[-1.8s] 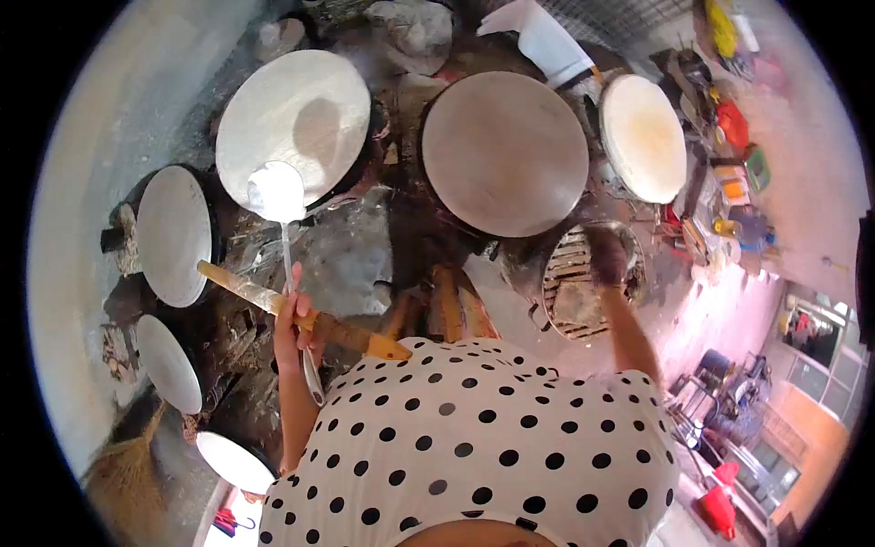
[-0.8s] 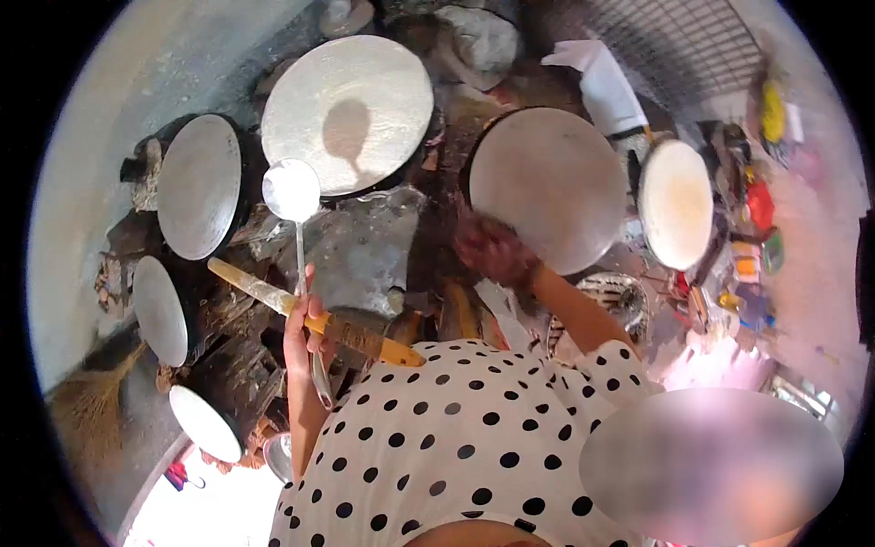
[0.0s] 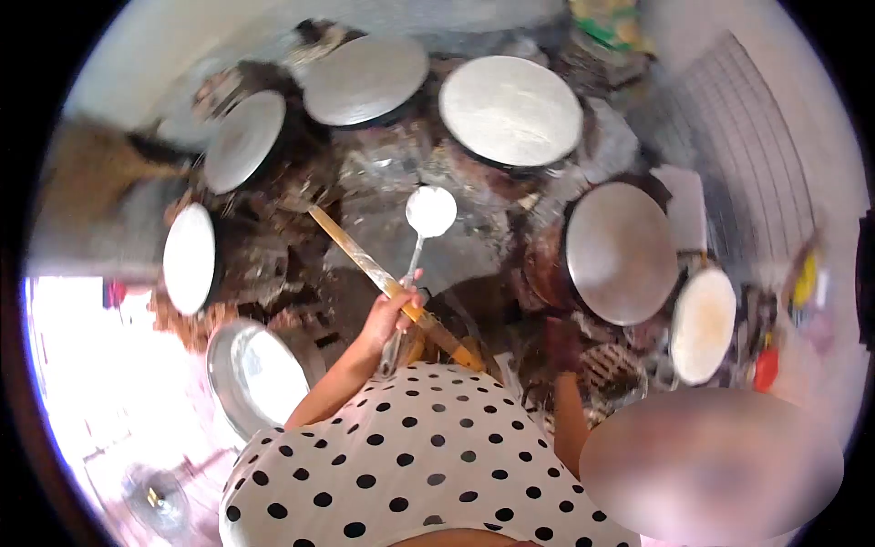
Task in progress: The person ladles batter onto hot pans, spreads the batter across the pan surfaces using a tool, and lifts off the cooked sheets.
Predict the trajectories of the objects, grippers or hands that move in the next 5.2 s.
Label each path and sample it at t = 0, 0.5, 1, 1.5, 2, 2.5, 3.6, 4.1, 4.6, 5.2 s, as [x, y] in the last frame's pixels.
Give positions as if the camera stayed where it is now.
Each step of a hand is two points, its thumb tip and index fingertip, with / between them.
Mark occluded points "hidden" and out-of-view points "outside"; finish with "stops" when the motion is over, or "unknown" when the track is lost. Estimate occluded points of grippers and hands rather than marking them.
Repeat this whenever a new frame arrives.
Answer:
metal ladle: [417, 253] [299, 423] [267, 409] [276, 410] [279, 402] [173, 495] [244, 245] [341, 52] [373, 56] [285, 68]
long wooden spreader: [395, 291] [334, 330] [284, 371] [290, 379] [302, 385] [182, 438] [334, 264] [460, 103] [427, 74] [394, 84]
left hand: [411, 290]/[420, 274] [311, 437]/[312, 423] [273, 412]/[278, 412] [281, 421]/[284, 417] [282, 407]/[285, 399] [187, 503]/[181, 490] [244, 275]/[257, 262] [334, 67]/[346, 67] [370, 63]/[376, 67] [280, 80]/[289, 77]
right hand: [537, 330]/[533, 320] [373, 347]/[380, 352] [287, 374]/[286, 370] [296, 380]/[289, 373] [313, 384]/[303, 381] [203, 428]/[185, 429] [359, 311]/[362, 290] [467, 148]/[480, 129] [420, 110]/[433, 98] [385, 110]/[400, 106]

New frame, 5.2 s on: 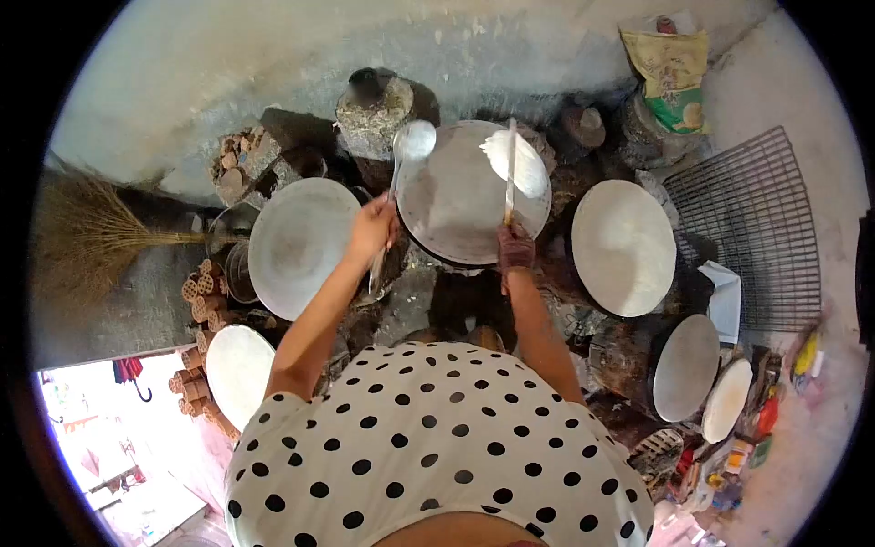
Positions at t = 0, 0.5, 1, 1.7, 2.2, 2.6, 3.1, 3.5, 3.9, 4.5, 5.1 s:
metal ladle: [395, 181] [381, 256] [393, 270] [396, 297] [397, 297] [394, 295] [397, 308] [412, 343] [407, 356] [375, 388] [376, 382]
long wooden spreader: [510, 198] [496, 188] [487, 175] [520, 174] [497, 181] [488, 186] [495, 201] [509, 200] [551, 225] [494, 261] [495, 269]
left hand: [393, 203]/[400, 194] [377, 280]/[388, 271] [391, 295]/[402, 283] [399, 326]/[409, 313] [400, 323]/[408, 313] [398, 320]/[404, 307] [403, 331]/[409, 319] [421, 366]/[425, 353] [414, 377]/[419, 366] [381, 410]/[388, 398] [380, 404]/[389, 393]
right hand: [504, 235]/[514, 227] [498, 222]/[504, 211] [501, 210]/[507, 197] [525, 197]/[523, 187] [519, 203]/[517, 186] [521, 201]/[517, 185] [529, 208]/[517, 191] [541, 203]/[528, 190] [587, 236]/[577, 218] [477, 282]/[476, 293] [494, 297]/[487, 308]

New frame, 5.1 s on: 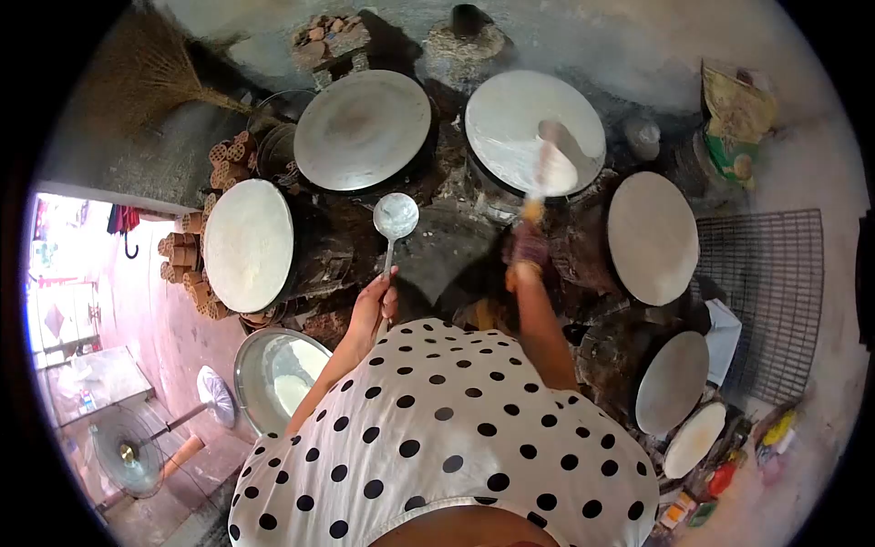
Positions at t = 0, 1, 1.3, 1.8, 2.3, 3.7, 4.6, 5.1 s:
metal ladle: [390, 253] [451, 214] [443, 218] [465, 208] [516, 155] [376, 105] [282, 166] [267, 205]
long wooden spreader: [536, 200] [585, 180] [563, 180] [586, 177] [537, 197] [447, 130] [415, 124] [410, 108]
left hand: [384, 278]/[397, 270] [440, 240]/[453, 231] [434, 243]/[446, 234] [454, 228]/[466, 225] [518, 163]/[517, 163] [375, 113]/[380, 109] [285, 182]/[287, 169] [277, 231]/[286, 220]
right hand: [527, 224]/[515, 235] [586, 188]/[579, 196] [557, 200]/[562, 193] [578, 194]/[582, 193] [543, 222]/[545, 210] [472, 167]/[478, 146] [412, 150]/[423, 141] [415, 133]/[426, 124]

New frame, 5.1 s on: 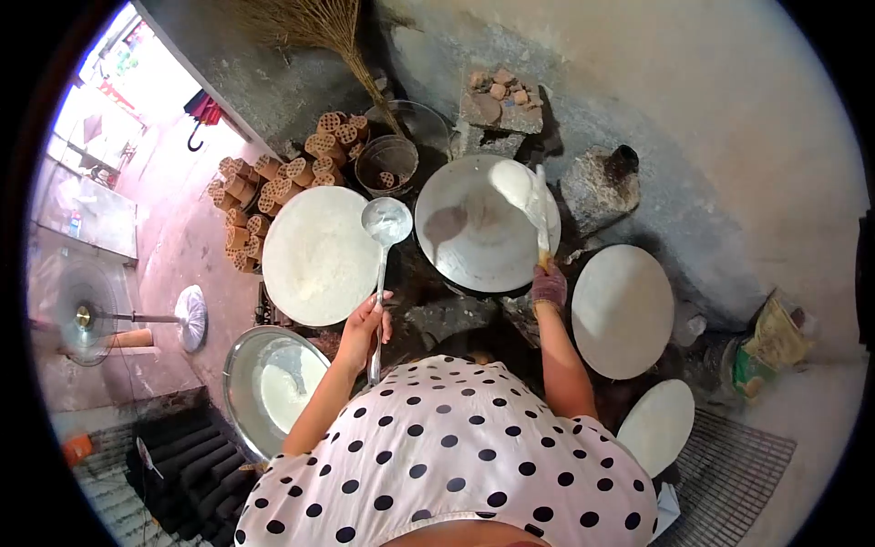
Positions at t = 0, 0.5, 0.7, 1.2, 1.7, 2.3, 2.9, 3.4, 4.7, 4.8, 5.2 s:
metal ladle: [381, 268] [333, 279] [334, 290] [371, 314] [365, 314] [367, 329] [374, 360] [355, 369] [373, 350] [379, 345] [381, 345]
long wooden spreader: [543, 237] [539, 221] [498, 211] [498, 222] [519, 206] [505, 242] [502, 231] [456, 259] [541, 282] [516, 291] [547, 265]
left hand: [381, 304]/[392, 294] [350, 309]/[358, 306] [346, 317]/[358, 321] [379, 339]/[390, 354] [376, 339]/[387, 346] [379, 352]/[390, 357] [386, 384]/[396, 388] [364, 393]/[373, 399] [377, 376]/[385, 384] [380, 372]/[388, 381] [384, 372]/[392, 379]
right hand: [535, 265]/[547, 258] [534, 245]/[540, 233] [514, 241]/[521, 228] [522, 246]/[523, 230] [532, 238]/[529, 222] [539, 249]/[531, 234] [542, 249]/[535, 233] [467, 290]/[472, 293] [542, 310]/[535, 325] [528, 315]/[523, 327] [551, 284]/[544, 295]

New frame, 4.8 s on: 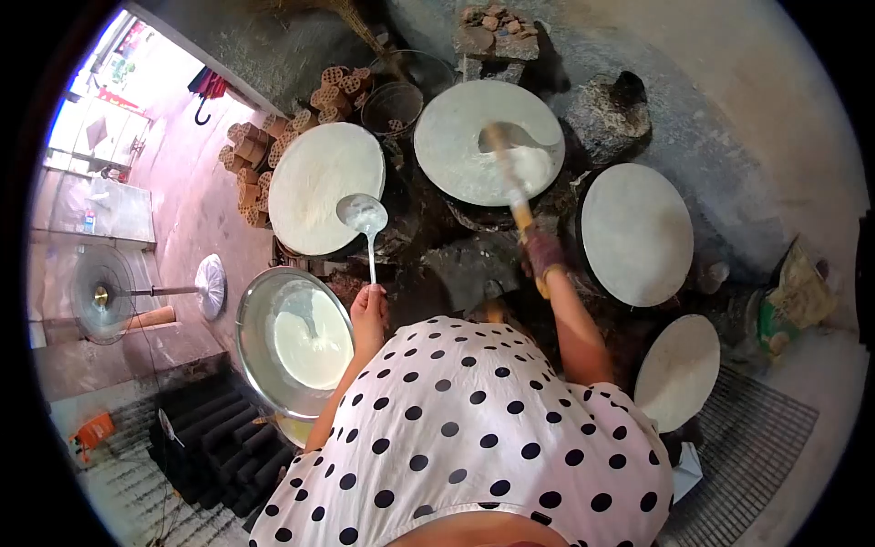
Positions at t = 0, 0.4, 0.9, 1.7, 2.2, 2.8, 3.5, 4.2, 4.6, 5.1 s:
metal ladle: [372, 257] [373, 256] [366, 261] [393, 248] [443, 179] [419, 188] [290, 327] [268, 331] [264, 334] [258, 338]
long wooden spreader: [520, 206] [550, 177] [529, 187] [519, 180] [540, 201] [481, 208] [385, 137] [281, 149] [257, 146] [356, 113]
thin round cooked sheet: [325, 189] [325, 189] [325, 189] [325, 189] [325, 189] [325, 189] [325, 189] [321, 193] [288, 192] [332, 192]
left hand: [373, 286]/[382, 296] [376, 284]/[385, 293] [369, 289]/[377, 299] [394, 277]/[404, 274] [448, 191]/[455, 195] [412, 200]/[428, 195] [295, 354]/[303, 339] [275, 346]/[280, 338] unknown
right hand: [534, 231]/[530, 246] [556, 197]/[550, 210] [526, 205]/[529, 196] [535, 211]/[536, 200] [538, 240]/[544, 226] [504, 235]/[507, 222] [397, 168]/[412, 164] [304, 140]/[308, 128] [287, 136]/[289, 126] [371, 146]/[389, 137]

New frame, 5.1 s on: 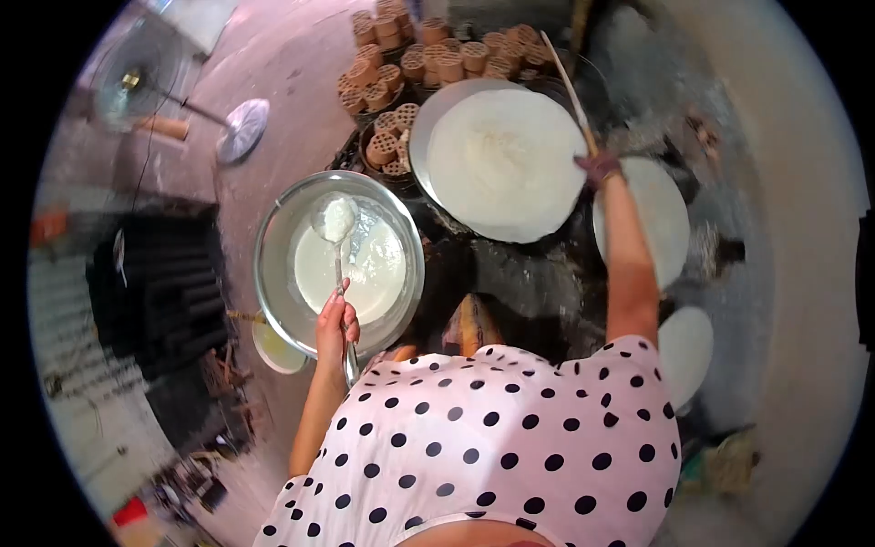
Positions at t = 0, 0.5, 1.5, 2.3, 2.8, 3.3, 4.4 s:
metal ladle: [339, 267] [455, 372] [475, 527] [542, 480] [508, 419] [355, 393] [290, 252]
long wooden spreader: [580, 116] outside outside [586, 504] [626, 447] [528, 339] [344, 301]
thin round cooked sheet: [506, 164] [524, 502] outside outside outside hidden hidden
left hand: [339, 297]/[346, 281] [427, 382]/[443, 378] [460, 530]/[465, 526] [517, 489]/[524, 481] [488, 437]/[498, 429] [353, 406]/[360, 394] [288, 270]/[290, 266]
right hand: [572, 158]/[587, 162] outside outside [572, 498]/[565, 494] [627, 442]/[615, 441] [517, 385]/[516, 378] [345, 308]/[349, 297]

